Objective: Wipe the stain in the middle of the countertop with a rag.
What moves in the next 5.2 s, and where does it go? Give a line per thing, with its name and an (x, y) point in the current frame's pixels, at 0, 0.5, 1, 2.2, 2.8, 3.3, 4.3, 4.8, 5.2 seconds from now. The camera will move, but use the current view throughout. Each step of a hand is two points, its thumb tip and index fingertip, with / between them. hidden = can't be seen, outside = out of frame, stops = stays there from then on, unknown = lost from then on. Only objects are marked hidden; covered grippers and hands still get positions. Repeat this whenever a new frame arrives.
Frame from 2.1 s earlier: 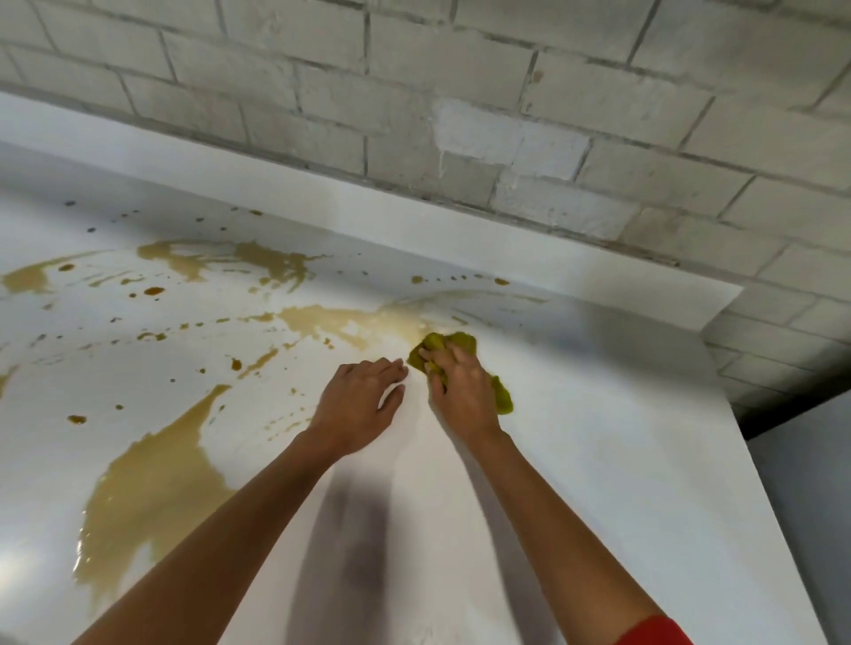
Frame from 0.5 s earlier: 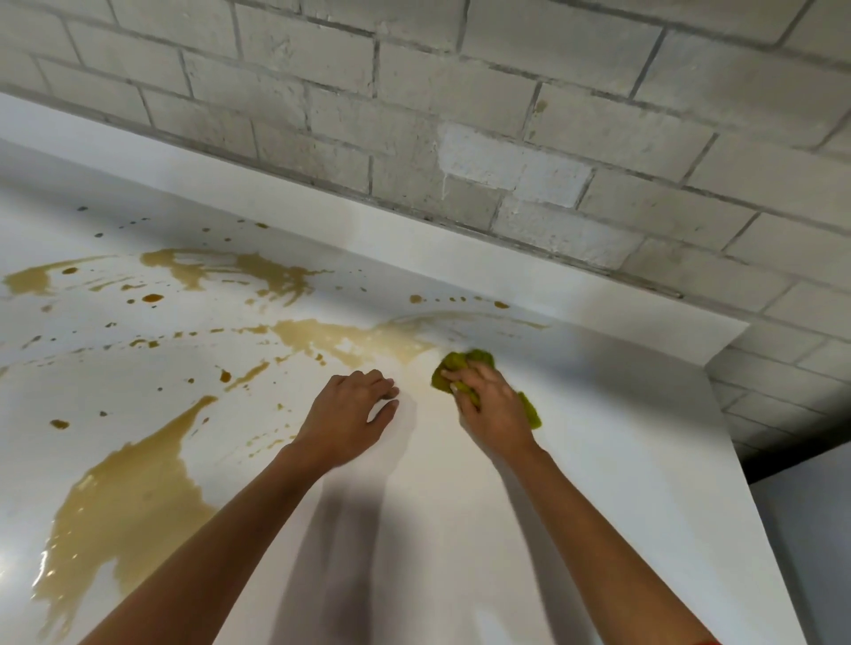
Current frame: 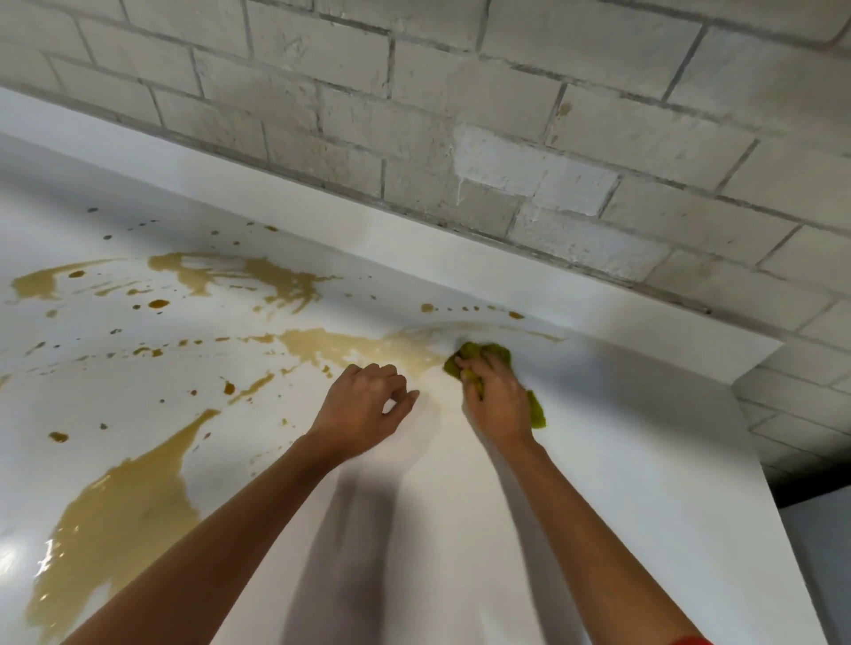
green rag: (484, 362) (520, 327) (531, 321) (454, 324) (461, 334) (458, 354) (439, 379) (414, 373) (333, 379)
left hand: (412, 390)/(394, 406) (378, 329)/(371, 310) (378, 327)/(372, 313) (368, 329)/(372, 311) (368, 329)/(372, 311) (351, 332)/(354, 300) (224, 374)/(228, 353) (211, 384)/(223, 370) (217, 373)/(222, 378)
right hand: (471, 373)/(463, 355) (505, 331)/(507, 318) (520, 324)/(522, 317) (446, 340)/(437, 331) (450, 348)/(442, 336) (448, 371)/(439, 356) (417, 389)/(429, 367) (409, 384)/(408, 362) (333, 397)/(324, 369)

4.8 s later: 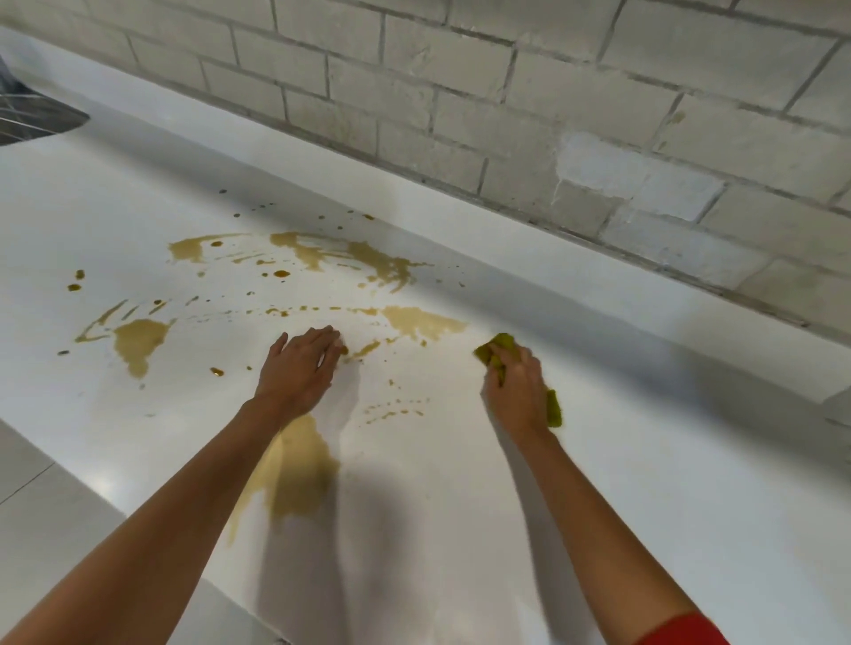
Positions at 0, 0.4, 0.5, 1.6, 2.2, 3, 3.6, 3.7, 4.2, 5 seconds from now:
green rag: (504, 355) (433, 352) (476, 355) (433, 414) (455, 424) (325, 434) (261, 456) (290, 480) (237, 473) (285, 449)
left hand: (335, 344)/(339, 335) (341, 334)/(338, 341) (342, 336)/(339, 343) (338, 336)/(336, 338) (322, 347)/(333, 337) (281, 361)/(309, 335) (183, 412)/(220, 384) stops
right hand: (499, 364)/(497, 345) (433, 367)/(425, 343) (478, 368)/(469, 345) (436, 437)/(419, 407) (448, 450)/(447, 412) (297, 441)/(324, 426) (242, 479)/(253, 449) (274, 504)/(283, 470) (220, 495)/(230, 464) (268, 466)/(280, 441)

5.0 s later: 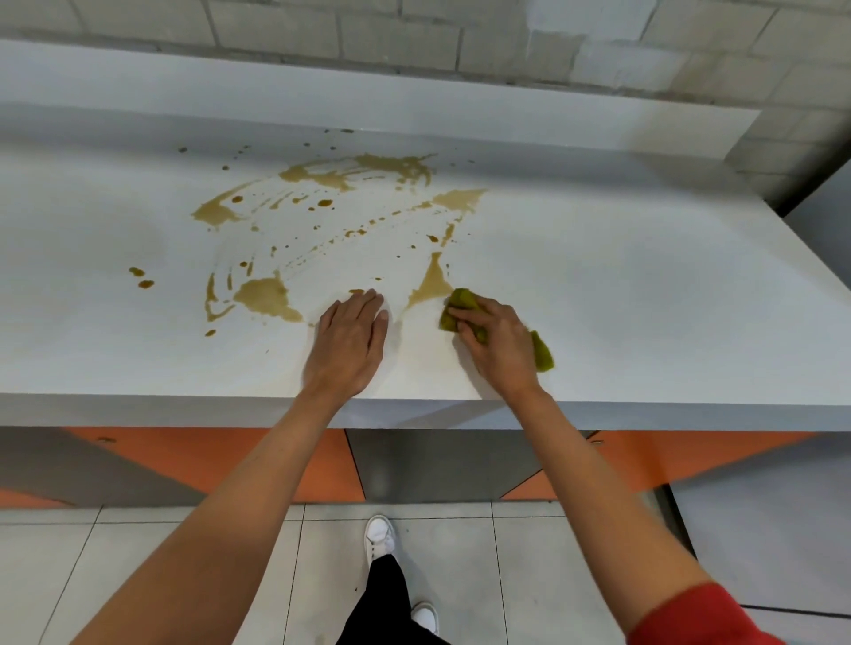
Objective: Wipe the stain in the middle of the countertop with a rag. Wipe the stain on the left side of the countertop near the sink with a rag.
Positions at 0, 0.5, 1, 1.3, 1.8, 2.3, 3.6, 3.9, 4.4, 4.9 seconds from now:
green rag: (465, 310) (463, 327) (528, 332) (436, 337) (430, 336) (422, 287) (453, 303) (412, 304) (418, 261) (428, 235)
left hand: (378, 314)/(377, 293) (378, 311)/(380, 295) (376, 310)/(380, 294) (380, 308)/(381, 295) (376, 307)/(380, 295) (377, 306)/(379, 294) (380, 307)/(380, 295) (379, 305)/(381, 298) (375, 279)/(375, 305) (370, 246)/(379, 250)
right hand: (461, 326)/(453, 309) (456, 343)/(449, 326) (521, 347)/(514, 329) (434, 353)/(423, 333) (419, 356)/(415, 336) (418, 300)/(413, 283) (451, 315)/(442, 300) (408, 318)/(398, 303) (415, 271)/(411, 257) (423, 246)/(420, 233)

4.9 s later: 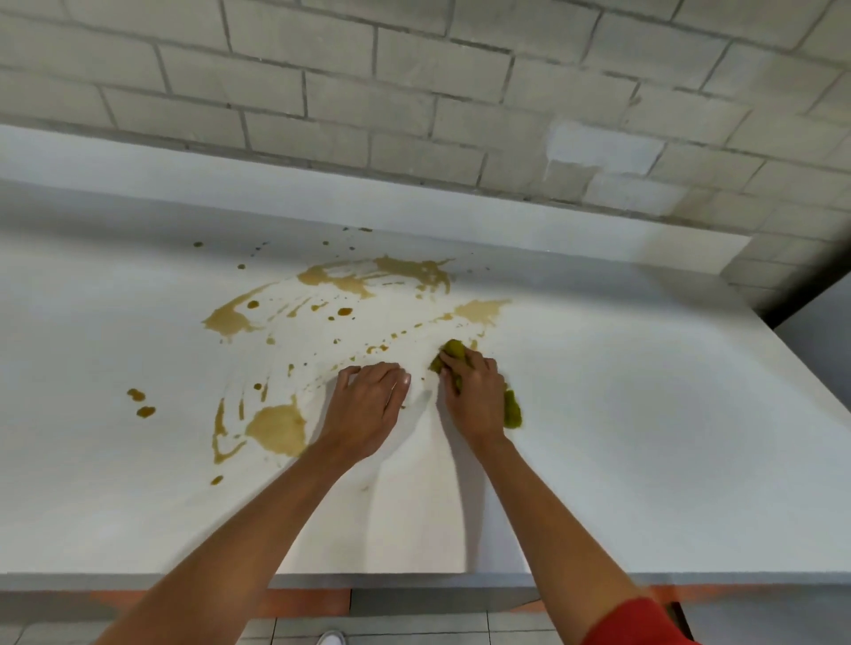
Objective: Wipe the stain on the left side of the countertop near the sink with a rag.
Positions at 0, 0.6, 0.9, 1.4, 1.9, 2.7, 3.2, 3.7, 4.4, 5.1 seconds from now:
green rag: (455, 358) (428, 358) (496, 361) (503, 365) (451, 373) (491, 331) (525, 326) (478, 312) (495, 296) (504, 266)
left hand: (399, 377)/(405, 375) (397, 378)/(404, 368) (382, 353)/(390, 340) (396, 320)/(395, 310) (392, 315)/(395, 311) (391, 317)/(396, 311) (405, 307)/(401, 303) (406, 300)/(403, 298) (410, 295)/(406, 295) (410, 260)/(404, 250)
right hand: (449, 370)/(446, 353) (426, 375)/(419, 357) (491, 375)/(488, 357) (498, 381)/(492, 362) (450, 393)/(440, 371) (485, 340)/(486, 327) (519, 337)/(516, 322) (480, 326)/(471, 308) (494, 311)/(487, 300) (502, 276)/(497, 269)

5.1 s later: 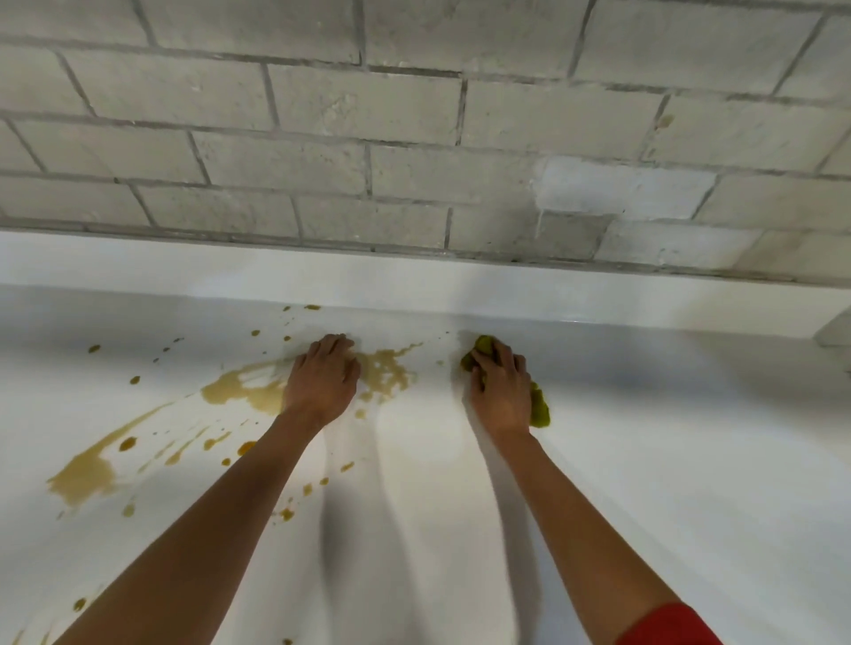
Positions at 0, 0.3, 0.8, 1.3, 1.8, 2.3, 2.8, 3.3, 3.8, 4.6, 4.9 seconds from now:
green rag: (485, 355) (444, 366) (406, 352) (401, 330) (400, 330) (404, 338) (387, 355) (345, 362) (294, 373) (238, 318) (278, 351)
left hand: (352, 358)/(349, 340) (357, 342)/(353, 335) (362, 346)/(354, 339) (353, 343)/(353, 328) (346, 346)/(346, 328) (215, 395)/(205, 369) (190, 396)/(190, 378) (190, 393)/(189, 381) (182, 390)/(189, 380) (184, 390)/(190, 370) (179, 390)/(190, 368)
right hand: (481, 370)/(477, 358) (444, 385)/(432, 368) (405, 366)/(395, 352) (401, 345)/(392, 332) (399, 346)/(392, 331) (400, 353)/(400, 339) (385, 370)/(386, 355) (345, 378)/(340, 364) (296, 391)/(286, 376) (233, 331)/(231, 318) (284, 369)/(271, 353)

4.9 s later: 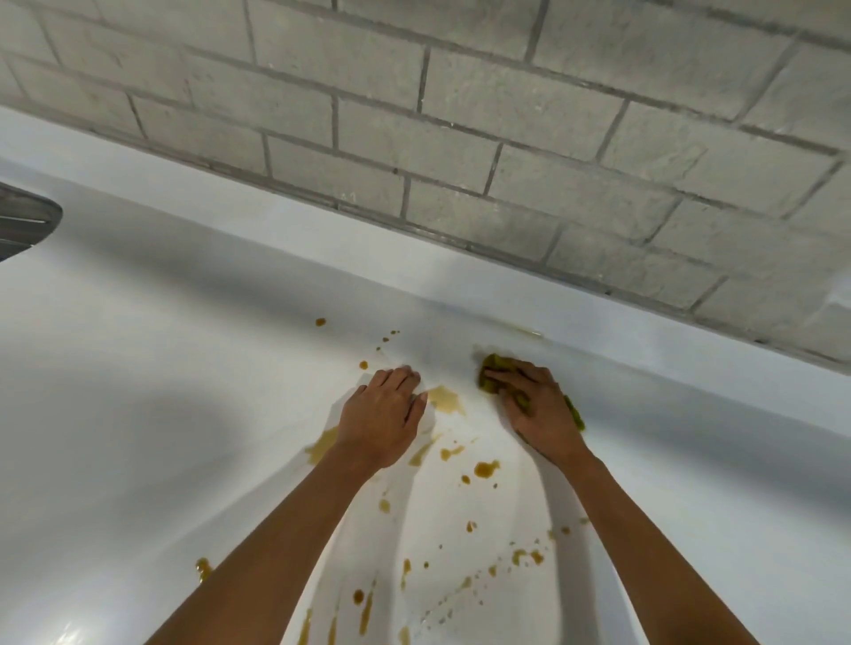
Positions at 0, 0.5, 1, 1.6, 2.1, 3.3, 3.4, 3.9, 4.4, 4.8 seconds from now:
green rag: (500, 372) (536, 337) (441, 335) (425, 374) (415, 393) (382, 378) (414, 368) (404, 382) (318, 340) (366, 348)
left hand: (421, 391)/(419, 368) (424, 391)/(420, 367) (425, 393)/(420, 365) (390, 383)/(398, 370) (333, 392)/(338, 377) (330, 395)/(337, 377) (331, 396)/(338, 376) (290, 405)/(295, 388) stops
right hand: (504, 392)/(491, 372) (523, 348)/(529, 341) (440, 343)/(427, 330) (425, 390)/(410, 375) (419, 408)/(404, 393) (385, 392)/(369, 379) (418, 382)/(404, 370) (410, 398)/(394, 386) (321, 354)/(307, 343) (368, 366)/(354, 353)

